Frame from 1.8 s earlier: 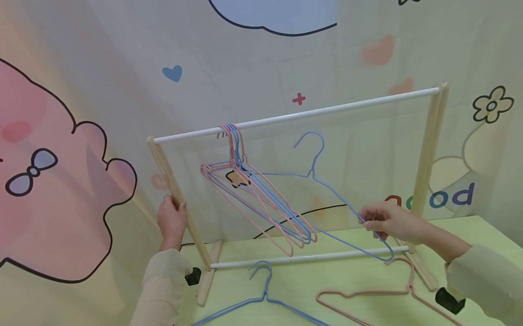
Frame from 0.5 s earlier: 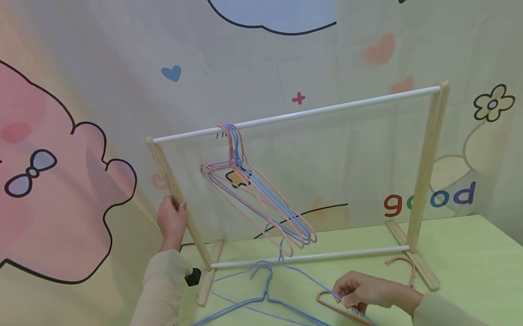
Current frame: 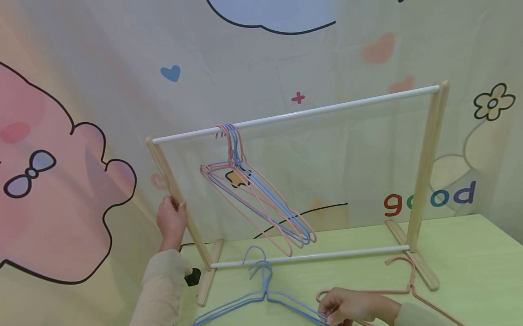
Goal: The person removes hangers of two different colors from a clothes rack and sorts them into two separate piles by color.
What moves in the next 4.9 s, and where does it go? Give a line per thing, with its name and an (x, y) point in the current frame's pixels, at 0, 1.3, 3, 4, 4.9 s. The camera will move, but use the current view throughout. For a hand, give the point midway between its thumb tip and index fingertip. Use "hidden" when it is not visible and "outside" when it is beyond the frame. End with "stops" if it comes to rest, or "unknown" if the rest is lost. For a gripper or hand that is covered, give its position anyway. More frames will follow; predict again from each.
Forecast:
pink wire hanger: (261, 188) (261, 188) (261, 188) (261, 176) (310, 178)
right hand: (325, 311) (315, 316) (295, 201) (287, 189) (343, 195)

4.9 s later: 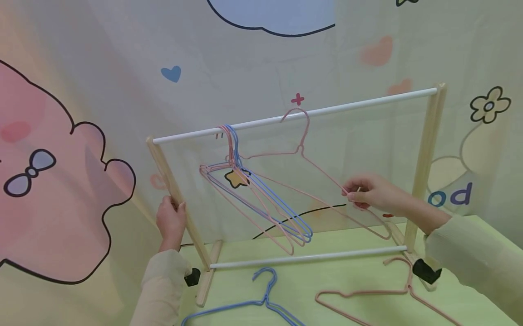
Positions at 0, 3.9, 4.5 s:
pink wire hanger: (309, 178) (399, 305) (399, 305)
right hand: (342, 196) (444, 292) (383, 242)

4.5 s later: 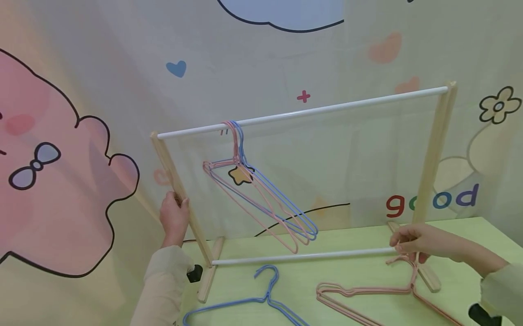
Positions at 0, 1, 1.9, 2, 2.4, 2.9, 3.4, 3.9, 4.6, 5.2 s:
blue wire hanger: (262, 188) (262, 188) (262, 189) (262, 180) (277, 164) (301, 173) (315, 181) (326, 187) (318, 225) (303, 263)
right hand: (388, 242) (304, 204) (286, 201) (288, 196) (309, 187) (338, 193) (351, 200) (362, 211) (355, 245) (342, 278)

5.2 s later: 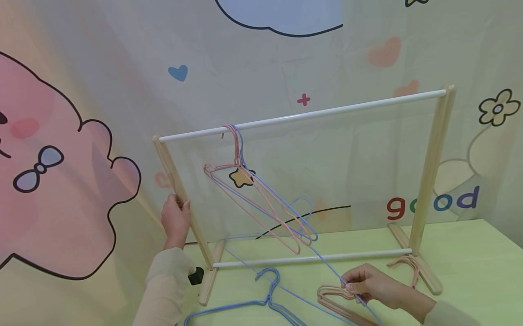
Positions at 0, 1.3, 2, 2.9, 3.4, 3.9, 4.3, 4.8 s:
blue wire hanger: (303, 265) (259, 303) (263, 308) stops
blue wire hanger: (260, 193) (260, 193) (260, 193) (260, 193) (260, 193) (260, 193) (259, 194) (263, 176)
right hand: (343, 280) (305, 324) (312, 320) (311, 250) (307, 216) (290, 203) (285, 206) (295, 194)

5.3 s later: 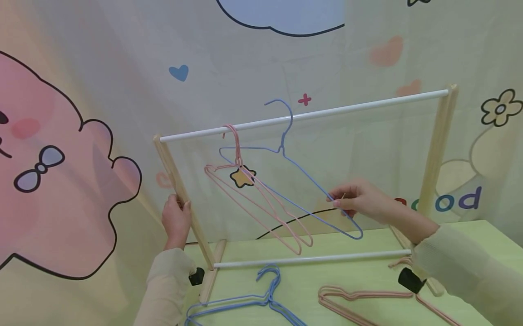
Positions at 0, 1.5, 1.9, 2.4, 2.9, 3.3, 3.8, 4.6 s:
blue wire hanger: (288, 179) (297, 261) (283, 281) (260, 299) (256, 307) (263, 305) stops
right hand: (327, 201) (336, 276) (324, 294) (313, 312) (305, 321) (309, 318) (312, 318) (304, 252)

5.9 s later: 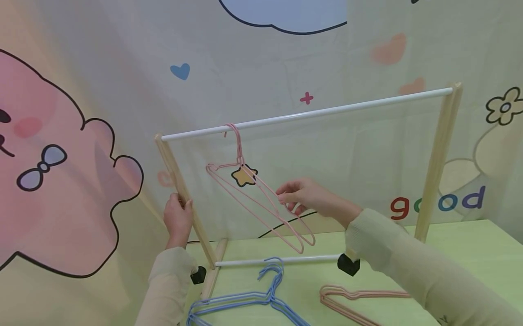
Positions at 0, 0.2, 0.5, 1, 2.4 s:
pink wire hanger: (257, 193) (257, 193) (258, 186) (277, 172) (346, 179)
right hand: (279, 195) (276, 197) (278, 191) (301, 185) (384, 193)

